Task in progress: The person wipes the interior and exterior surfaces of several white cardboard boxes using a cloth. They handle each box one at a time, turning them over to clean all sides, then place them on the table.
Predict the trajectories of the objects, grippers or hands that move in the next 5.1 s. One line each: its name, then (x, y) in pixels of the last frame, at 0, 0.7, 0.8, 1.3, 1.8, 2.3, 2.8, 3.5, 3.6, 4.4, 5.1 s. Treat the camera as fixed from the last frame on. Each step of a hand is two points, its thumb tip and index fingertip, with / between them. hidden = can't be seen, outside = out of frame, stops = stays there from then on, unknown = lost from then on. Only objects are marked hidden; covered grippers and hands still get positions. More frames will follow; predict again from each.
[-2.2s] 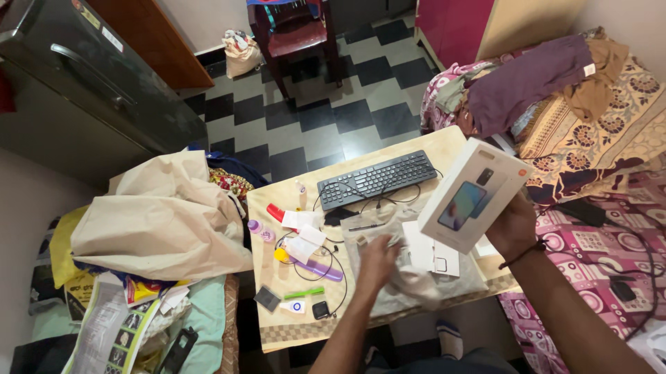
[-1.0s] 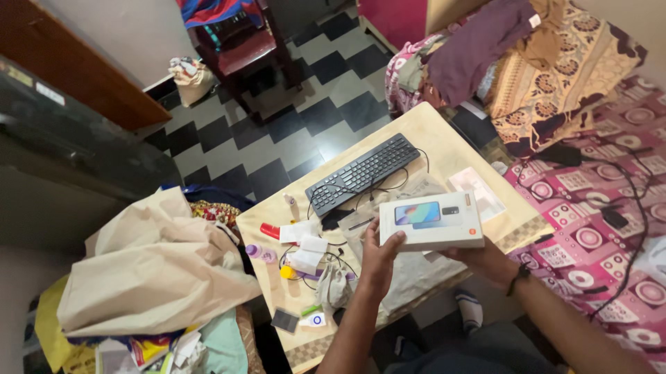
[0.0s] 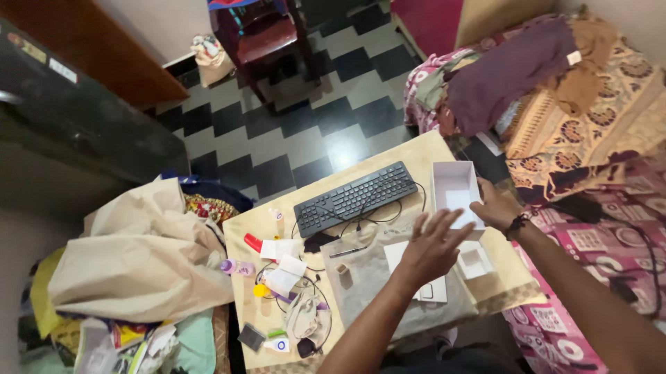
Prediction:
white phone box lid: (457, 197) (458, 179) (448, 189) stops
light grey cloth: (306, 315) (306, 315) (306, 315) (306, 315) (306, 315) (306, 315) (306, 315) (306, 315) (306, 315) (314, 317) (357, 302)
white folding cardboard sleeve: (396, 258) (396, 258) (396, 258) (396, 258) (396, 258) (396, 258) (397, 273) (378, 262) (383, 283) (383, 340) (354, 290)
white card with black outline: (432, 289) (432, 289) (432, 289) (432, 289) (432, 289) (432, 289) (441, 289) (432, 314) stops
left hand: (452, 247)/(467, 224) (390, 245)/(375, 225) (387, 250)/(372, 230) (383, 261)/(366, 243) (360, 274)/(342, 260) (348, 268)/(327, 255) (338, 268)/(320, 257) (355, 263)/(357, 259) (359, 275)/(363, 272) (317, 341)/(314, 329) (365, 343)/(356, 323)
right hand: (475, 205)/(482, 178) (468, 186)/(469, 168) (463, 188)/(465, 170) (402, 252)/(388, 227) (402, 260)/(393, 244) (412, 277)/(393, 246) (399, 260)/(396, 234) (410, 278)/(406, 256) (422, 276)/(397, 266) (407, 309)/(376, 301) (384, 262)/(349, 265)

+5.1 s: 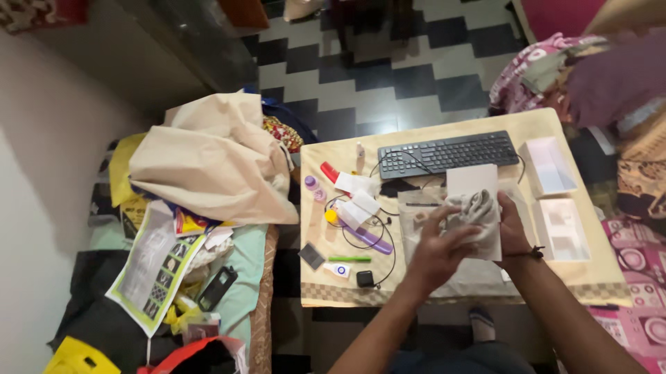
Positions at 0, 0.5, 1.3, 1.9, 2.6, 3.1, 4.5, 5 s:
light grey cloth: (471, 215) (488, 189) (487, 191) (499, 200) (505, 178) (465, 217) (462, 250) (480, 202)
white folding cardboard sleeve: (473, 203) (486, 194) (501, 203) (507, 195) (511, 190) (496, 195) (497, 203) (491, 209)
left hand: (473, 250)/(470, 229) (496, 186)/(489, 169) (507, 170)/(502, 155) (512, 180)/(509, 164) (517, 173)/(511, 159) (475, 176)/(468, 163) (497, 244)/(473, 227) (491, 186)/(489, 168)
right hand: (500, 191)/(457, 191) (505, 169)/(465, 174) (512, 170)/(471, 177) (515, 161)/(476, 169) (523, 157)/(484, 163) (510, 171)/(474, 177) (487, 180)/(499, 149) (487, 182)/(489, 150)

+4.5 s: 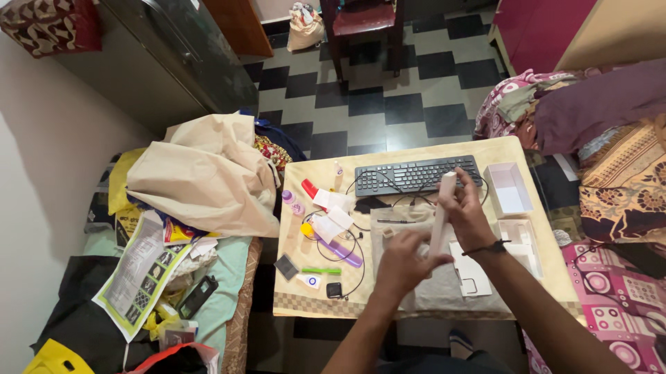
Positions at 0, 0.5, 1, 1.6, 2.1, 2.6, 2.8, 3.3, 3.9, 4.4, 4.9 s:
light grey cloth: (414, 260) (425, 214) (445, 276) (462, 210) (407, 209) (436, 213) (429, 221) (416, 217) (424, 227) (424, 211) (438, 235)
white folding cardboard sleeve: (442, 216) (439, 222) (459, 213) (473, 202) (474, 207) (460, 222) (463, 221) (458, 213) (446, 205) (447, 214) (457, 201)
left hand: (444, 255)/(424, 238) (433, 199)/(431, 182) (452, 253)/(448, 238) (471, 215)/(468, 200) (411, 209)/(401, 197) (442, 191)/(440, 167) (440, 188)/(439, 167) (415, 182)/(410, 170) (445, 226)/(430, 208) (432, 186)/(425, 168) (447, 236)/(443, 219)
right hand: (443, 197)/(458, 170) (440, 198)/(449, 170) (482, 179)/(450, 169) (511, 169)/(459, 163) (518, 167)/(463, 158) (472, 203)/(447, 181) (466, 213)/(444, 185) (485, 189)/(441, 178) (452, 200)/(466, 171) (441, 210)/(454, 176) (452, 195)/(462, 166)

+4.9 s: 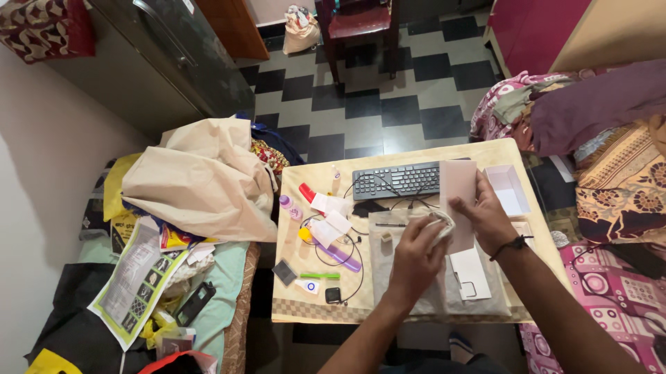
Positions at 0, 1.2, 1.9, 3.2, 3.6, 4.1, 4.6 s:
light grey cloth: (439, 239) (418, 251) (403, 247) (366, 256) (354, 258) (428, 204) (366, 216)
white folding cardboard sleeve: (458, 204) (463, 192) (450, 202) (440, 210) (439, 228) (446, 247) (452, 217)
left hand: (448, 239)/(444, 222) (415, 234)/(415, 224) (426, 195)/(424, 194) (369, 205)/(375, 207) (363, 218)/(357, 220) (406, 190)/(406, 175) (372, 211)/(362, 200)
right hand: (452, 198)/(462, 168) (477, 179)/(468, 172) (467, 200)/(454, 182) (500, 203)/(474, 197) (462, 212)/(449, 203) (454, 216)/(452, 200) (456, 216)/(472, 190)

